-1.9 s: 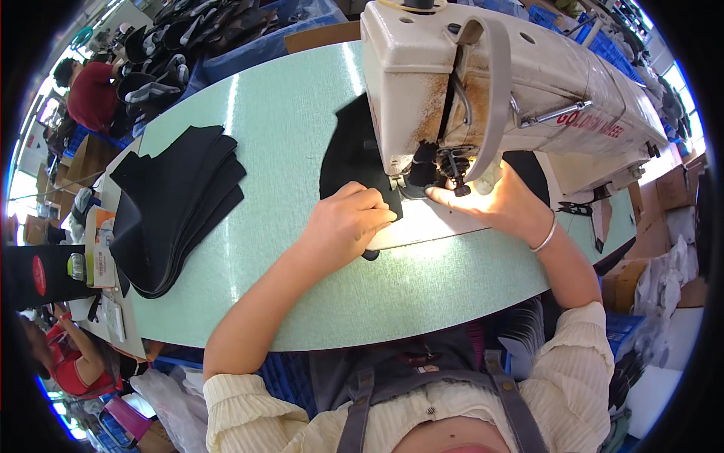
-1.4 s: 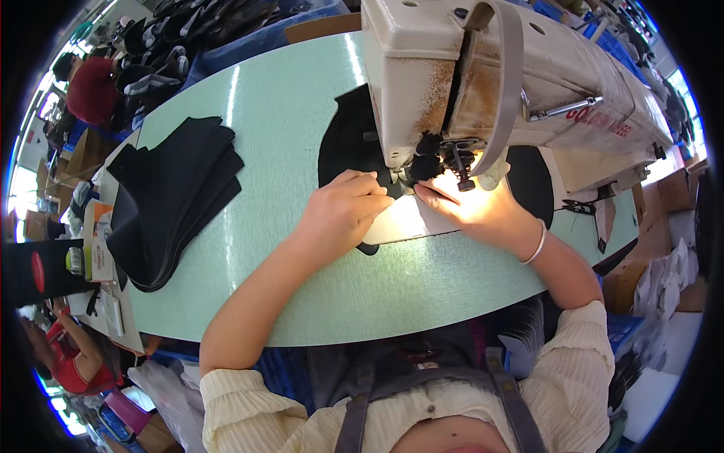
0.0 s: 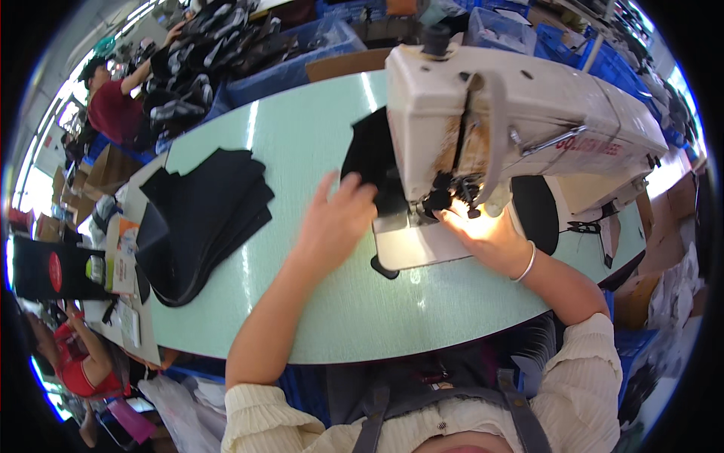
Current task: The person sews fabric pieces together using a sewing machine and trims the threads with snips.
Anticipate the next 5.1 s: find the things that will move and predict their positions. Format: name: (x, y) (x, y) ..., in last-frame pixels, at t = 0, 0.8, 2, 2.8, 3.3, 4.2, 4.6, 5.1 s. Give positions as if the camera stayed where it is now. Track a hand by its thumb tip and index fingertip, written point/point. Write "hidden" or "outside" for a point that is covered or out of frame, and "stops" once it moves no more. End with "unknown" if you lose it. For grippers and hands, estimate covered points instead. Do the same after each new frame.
black and grey fabric bootie: (371, 156) (380, 173) (393, 167) (385, 187) (385, 185) (376, 153) (378, 145) (374, 153)
left hand: (361, 217)/(368, 211) (386, 252)/(390, 246) (394, 233)/(394, 234) (392, 259)/(402, 249) (395, 258)/(409, 240) (404, 235)/(402, 206) (408, 235)/(404, 201) (248, 190)/(220, 184)
right hand: (450, 220)/(435, 198) (446, 226)/(444, 216) (486, 206)/(467, 201) (457, 242)/(441, 225) (452, 250)/(437, 232) (448, 222)/(424, 202) (450, 218)/(429, 200) (522, 166)/(528, 149)

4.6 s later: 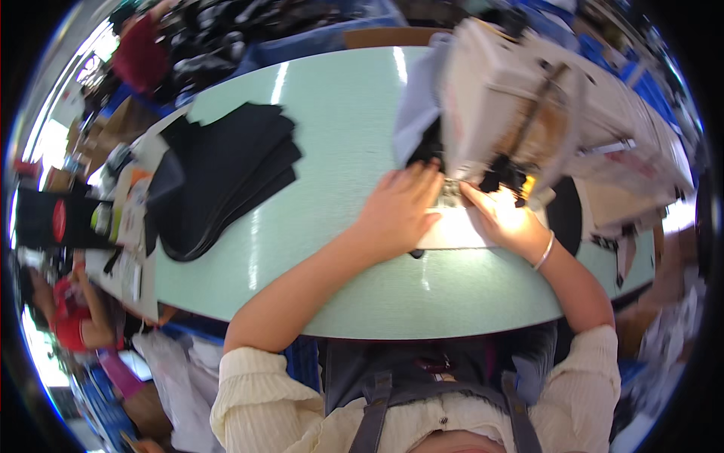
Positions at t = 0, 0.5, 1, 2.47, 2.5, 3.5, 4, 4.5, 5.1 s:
black fabric upper panel: (215, 170) (202, 166) (207, 157) (325, 225) (324, 221) (374, 317) (379, 317) (381, 306) (381, 306)
black oval fabric sole: (565, 215) (562, 220) (568, 202) (532, 211) (533, 210) (535, 221) (533, 221) (529, 217) (527, 216)
left hand: (434, 216)/(436, 181) (273, 148)/(244, 139) (266, 147)/(248, 145) (402, 259)/(427, 217) (400, 264)/(426, 221) (438, 265)/(444, 213) (438, 262)/(445, 209) (441, 249)/(448, 198) (444, 249)/(447, 201)
right hand: (478, 206)/(461, 184) (554, 168)/(562, 152) (547, 158)/(566, 155) (485, 231)/(468, 224) (486, 233)/(469, 226) (482, 228)/(466, 208) (479, 228)/(465, 207) (477, 224)/(468, 206) (476, 214)/(466, 199)

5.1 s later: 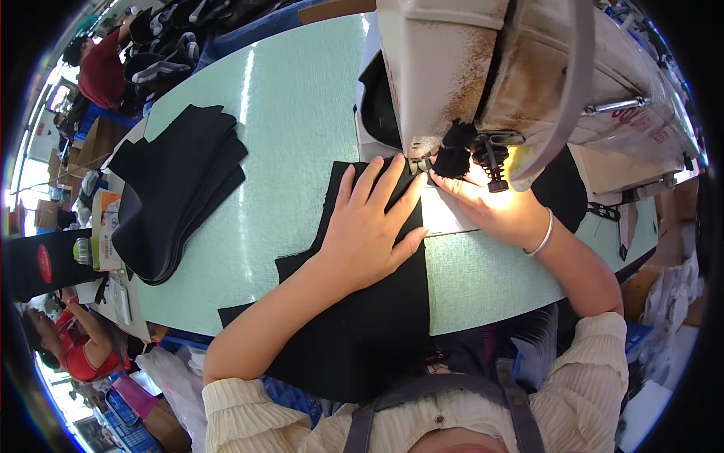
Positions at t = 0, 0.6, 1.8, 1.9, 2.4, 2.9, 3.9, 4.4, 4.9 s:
black fabric upper panel: (356, 306) (361, 302) (342, 194) (343, 189) (331, 174) (323, 159) (317, 144) (320, 140) (320, 150)
black oval fabric sole: (515, 193) (506, 227) (462, 246) (462, 239) (455, 207) (451, 194) (438, 177) stops
left hand: (421, 235)/(418, 180) (421, 279)/(411, 188) (402, 334)/(408, 284) (395, 336)/(403, 304) (386, 285)/(397, 278) (387, 256)/(394, 251) (391, 212)/(405, 201) (401, 201)/(409, 188) (406, 204)/(416, 188)
right hand: (455, 191)/(441, 175) (455, 200)/(440, 175) (449, 236)/(437, 201) (451, 236)/(435, 201) (456, 211)/(437, 181) (450, 202)/(441, 172) (454, 194)/(448, 168) (450, 191)/(444, 176) (447, 201)/(437, 188)

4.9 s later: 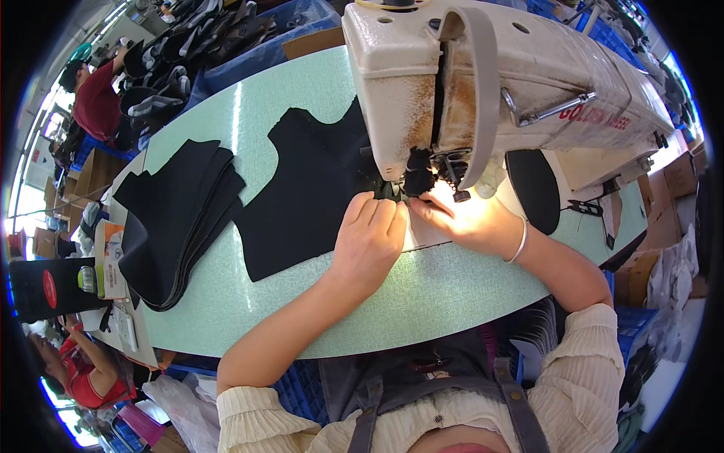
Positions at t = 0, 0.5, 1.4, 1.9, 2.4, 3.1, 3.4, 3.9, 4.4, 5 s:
black fabric upper panel: (311, 179) (311, 173) (322, 176) (323, 193) (324, 190) (339, 223) stops
black oval fabric sole: (421, 193) (419, 192) (421, 195) (418, 194) (417, 193) (448, 165) stops
black thread snips: (585, 207) (585, 207) (585, 207) (585, 207) (585, 207) (576, 204) (553, 179) hidden hidden (568, 196)
left hand: (393, 222)/(401, 207) (361, 227)/(384, 213) (365, 239)/(383, 216) (383, 242)/(398, 216) (391, 235)/(402, 209) (348, 99)/(348, 92) (339, 104)/(338, 100) (342, 109)/(337, 106) (348, 108)/(341, 106) (313, 65)/(298, 82)
right hand: (431, 216)/(420, 205) (440, 200)/(444, 189) (452, 205)/(442, 198) (439, 220)/(429, 209) (433, 219)/(419, 208) (578, 219)/(583, 206) (543, 190)/(546, 175) (499, 127)/(496, 112) (488, 125)/(482, 112) (567, 207)/(575, 192)

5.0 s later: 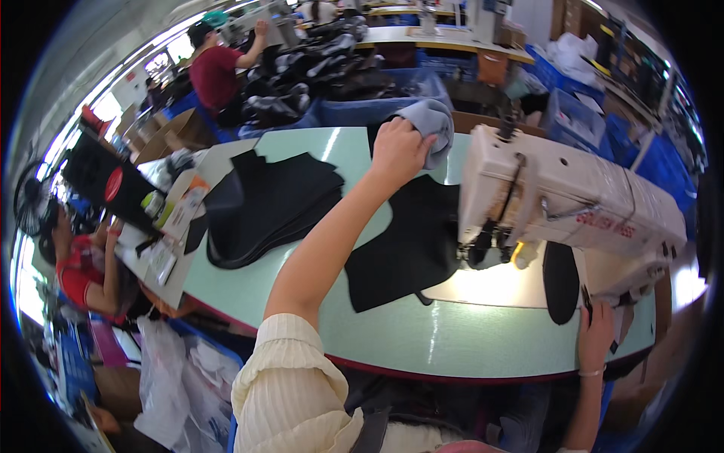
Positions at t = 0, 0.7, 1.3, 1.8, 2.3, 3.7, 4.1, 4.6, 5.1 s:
black and grey fabric bootie: (425, 127) (327, 332) (329, 329) (348, 336) (363, 336) (356, 324) (338, 333) (340, 332) (355, 325)
black thread snips: (587, 301) (584, 319) (584, 319) (584, 319) (584, 319) (508, 312) (449, 341) (413, 359) (496, 315)
left hand: (431, 142)/(415, 150) (294, 342)/(325, 307) (311, 386)/(333, 326) (351, 395)/(371, 333) (356, 391)/(383, 356) (355, 371)/(383, 339) (319, 381)/(346, 345) (313, 382)/(342, 340) (343, 385)/(365, 355)
right hand: (585, 312)/(595, 301) (390, 317)/(358, 291) (435, 321)/(418, 307) (405, 384)/(409, 355) (486, 343)/(487, 338) (498, 323)/(493, 322) (441, 347)/(446, 338) (406, 375)/(416, 349) (490, 321)/(494, 311)

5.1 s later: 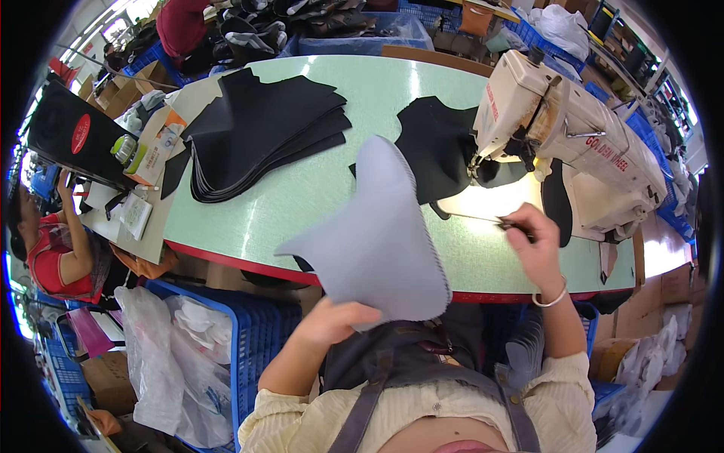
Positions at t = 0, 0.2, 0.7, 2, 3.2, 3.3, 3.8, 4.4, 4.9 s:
black and grey fabric bootie: (379, 243) (392, 240) (423, 249) (408, 322) hidden hidden hidden hidden hidden
black thread snips: (516, 228) (582, 245) (593, 246) stops
left hand: (373, 314)/(391, 277) (414, 322)/(425, 304) (431, 321)/(446, 298) (436, 310)/(447, 289) (354, 189)/(399, 180) (365, 186)/(402, 182) (417, 197)/(420, 194) (441, 199)/(447, 196) (435, 209)/(455, 195)
right hand: (506, 236)/(509, 227) (572, 238)/(578, 233) (479, 301)/(483, 256) (482, 286)/(473, 285) (558, 237)/(556, 222) (533, 195)/(525, 181) (513, 204)/(500, 205) (498, 208)/(497, 199) (490, 219)/(483, 204)

